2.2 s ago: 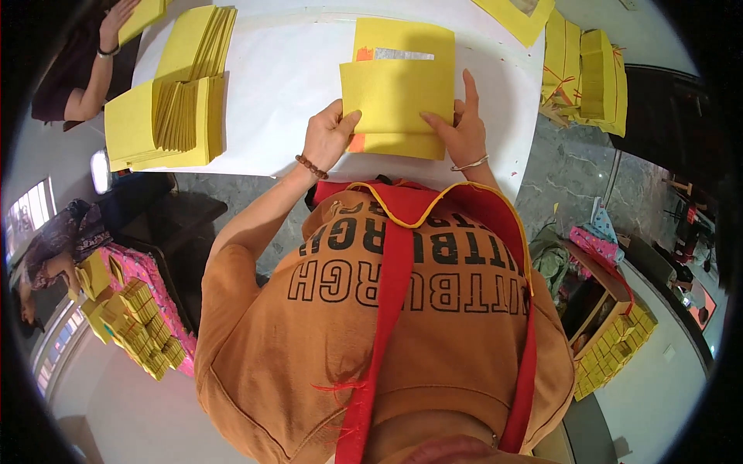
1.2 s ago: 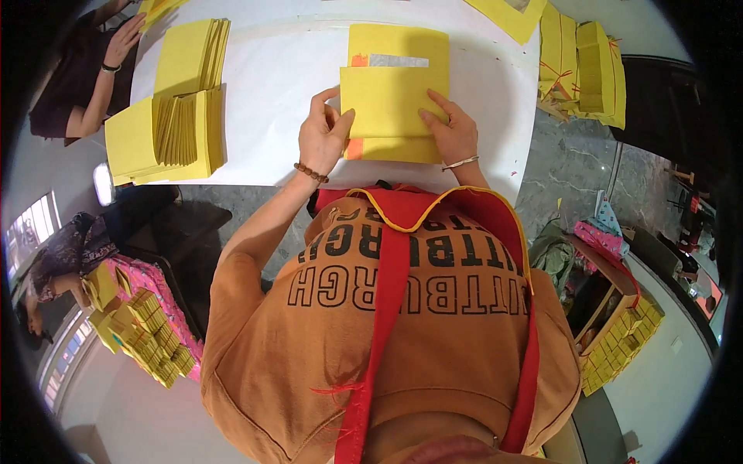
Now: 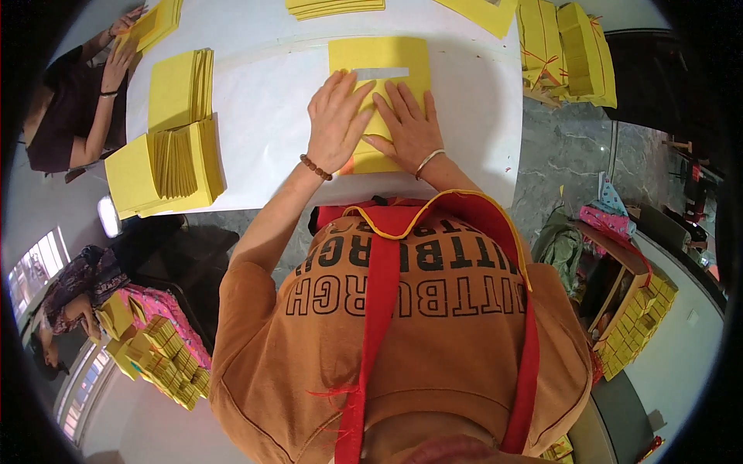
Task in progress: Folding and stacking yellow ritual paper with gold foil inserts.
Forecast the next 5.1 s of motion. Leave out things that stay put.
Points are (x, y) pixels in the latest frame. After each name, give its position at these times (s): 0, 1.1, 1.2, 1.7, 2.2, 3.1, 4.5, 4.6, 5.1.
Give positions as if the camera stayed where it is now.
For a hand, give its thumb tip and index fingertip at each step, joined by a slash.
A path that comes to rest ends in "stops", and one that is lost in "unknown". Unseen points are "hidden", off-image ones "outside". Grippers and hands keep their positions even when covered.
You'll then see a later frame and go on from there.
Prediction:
yellow ritual paper with foil: (376, 109) (359, 10) outside outside outside hidden hidden hidden hidden
yellow ritual paper with foil: (378, 55) (378, 55) (378, 55) (378, 55) (378, 55) (380, 103) stops
left hand: (366, 114)/(363, 83) (321, 40)/outside outside (334, 13)/outside (333, 10)/outside (347, 166)/(351, 147) (337, 132)/(342, 136) (337, 131)/(342, 136) (339, 138)/(346, 138)
right hand: (370, 138)/(379, 95) (453, 106)/(453, 89) (446, 109)/(445, 93) (441, 115)/(438, 100) (424, 123)/(424, 101) (407, 133)/(403, 117) (415, 139)/(407, 110) stops

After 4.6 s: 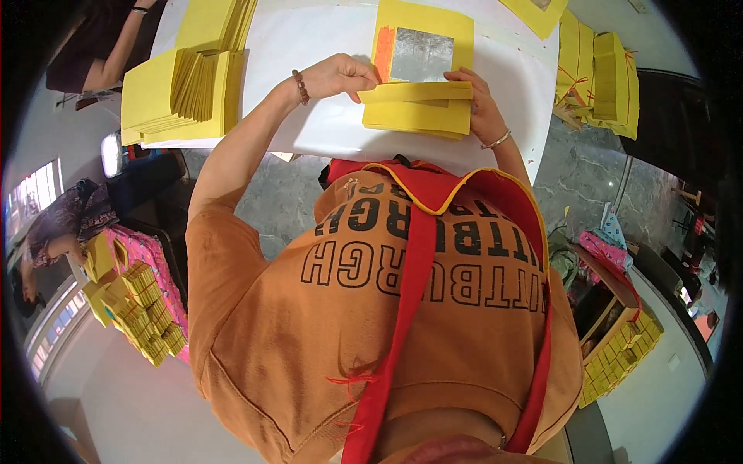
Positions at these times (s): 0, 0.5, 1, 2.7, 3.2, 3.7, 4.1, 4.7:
yellow ritual paper with foil: (420, 70) (422, 66) (422, 62) (415, 86) (417, 73) stops
left hand: (373, 85)/(376, 93) (374, 91)/(380, 94) (368, 128)/(383, 107) (372, 97)/(377, 89) (377, 74)/(374, 80) (378, 70)/(372, 78) (429, 84)/(431, 52) (427, 102)/(436, 70)
right hand: (446, 110)/(444, 82) (448, 108)/(442, 85) (449, 108)/(444, 84) (447, 111)/(445, 99) (446, 87)/(454, 67) (446, 84)/(458, 66) (446, 82)/(457, 65) (402, 92)/(409, 56)

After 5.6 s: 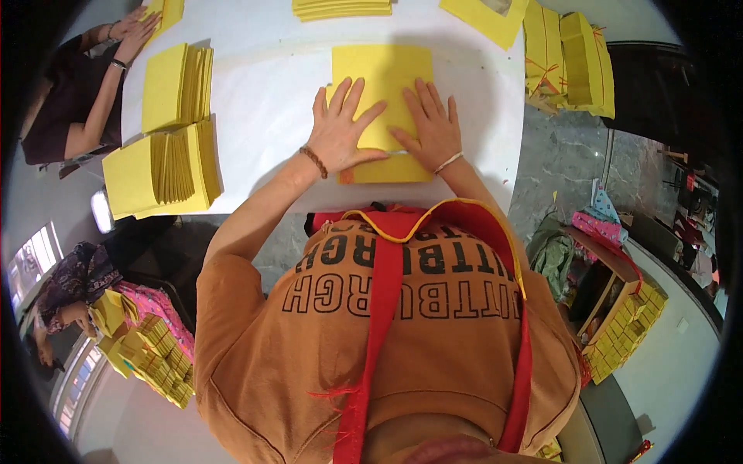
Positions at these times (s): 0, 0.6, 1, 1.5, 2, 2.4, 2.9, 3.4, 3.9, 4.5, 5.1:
yellow ritual paper with foil: (383, 116) outside outside outside outside hidden hidden hidden hidden hidden hidden
yellow ritual paper with foil: (382, 63) (382, 63) (382, 63) (382, 63) (382, 63) (382, 63) (383, 111) (382, 109) (382, 108) (385, 116) (387, 133)
left hand: (384, 151)/(380, 101) (327, 22)/outside outside (338, 22)/outside (341, 17)/outside (320, 93)/(339, 70) (349, 171)/(355, 153) (339, 137)/(344, 137) (340, 134)/(345, 134) (346, 154)/(355, 120) (344, 153)/(340, 151)

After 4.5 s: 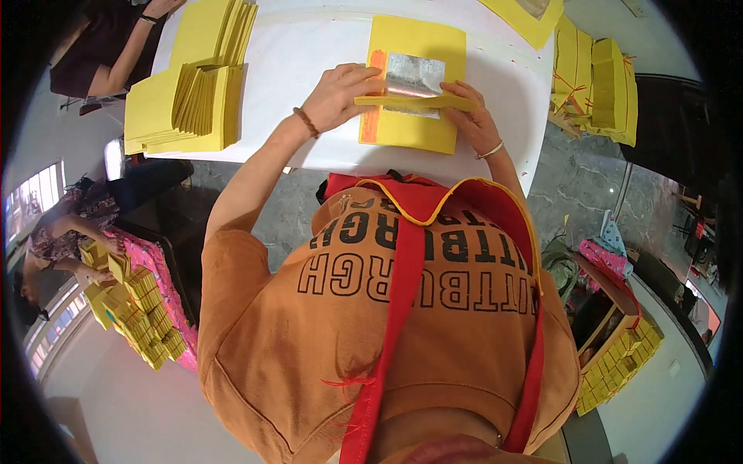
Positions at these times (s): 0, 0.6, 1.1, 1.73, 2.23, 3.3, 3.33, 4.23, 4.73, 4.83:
yellow ritual paper with foil: (414, 90) (414, 105) (415, 86) (415, 86) (416, 86) (414, 84) (414, 83) outside stops
left hand: (371, 116)/(386, 84) (369, 115)/(365, 114) (376, 83)/(365, 99) (378, 81)/(368, 80) (435, 107)/(440, 75) (403, 120)/(409, 73) (403, 120)/(409, 73) outside outside outside
right hand: (448, 112)/(441, 98) (442, 126)/(437, 116) (441, 103)/(459, 76) (440, 104)/(459, 81) (444, 106)/(460, 81) (430, 101)/(446, 71) (430, 101)/(446, 71) (481, 98)/(471, 88) (482, 96)/(470, 88) (482, 95)/(476, 84)

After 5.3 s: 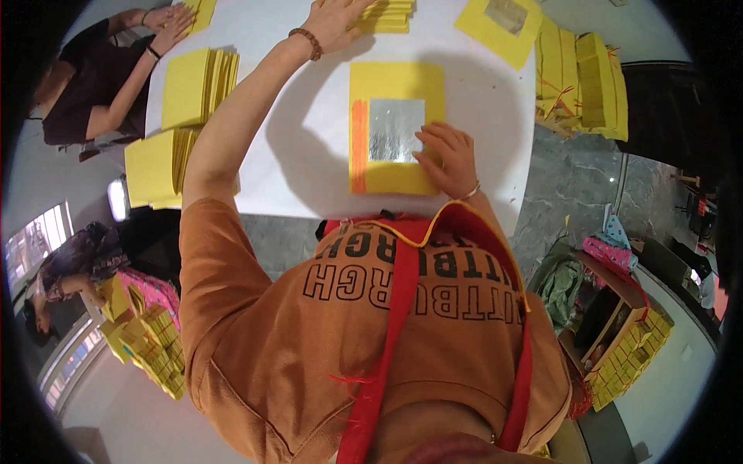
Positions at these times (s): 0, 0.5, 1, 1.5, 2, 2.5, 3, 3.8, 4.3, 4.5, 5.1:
yellow ritual paper with foil: (396, 128) (397, 126) (397, 124) (398, 122) (397, 129) (400, 128) (397, 152) (395, 133) stops
left hand: (355, 34)/(377, 0) (366, 188)/(373, 158) (362, 163)/(360, 159) (358, 155)/(359, 157) (356, 152)/(360, 155) (361, 157)/(368, 134) (351, 162)/(363, 149) (355, 138)/(349, 151) (355, 136)/(349, 141) (369, 133)/(360, 115) (400, 151)/(406, 122)
right hand: (422, 155)/(423, 136) (418, 152)/(417, 140) (422, 151)/(420, 142) (447, 135)/(423, 142) (440, 151)/(423, 139) (429, 147)/(425, 129) (439, 167)/(429, 159) (426, 139)/(441, 114) (427, 139)/(438, 118) (427, 140)/(438, 119) (382, 167)/(390, 132)

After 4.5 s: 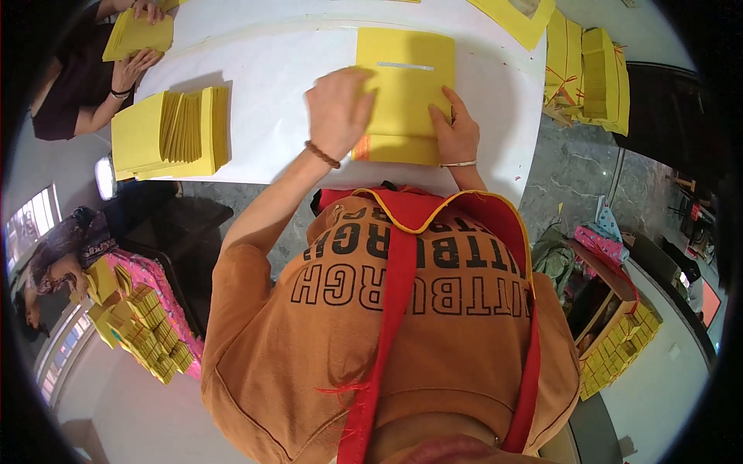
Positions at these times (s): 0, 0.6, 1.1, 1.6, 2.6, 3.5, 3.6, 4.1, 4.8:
yellow ritual paper with foil: (402, 102) (401, 102) (397, 104) (400, 99) outside hidden hidden hidden hidden
left hand: (375, 97)/(366, 78) (404, 119)/(412, 90) (392, 137)/(395, 93) (381, 138)/(412, 103) outside outside outside outside (374, 16)/outside
right hand: (433, 110)/(446, 90) (385, 135)/(396, 98) (385, 129)/(394, 96) (419, 110)/(420, 81) (464, 37)/(456, 32) outside outside outside (413, 11)/outside

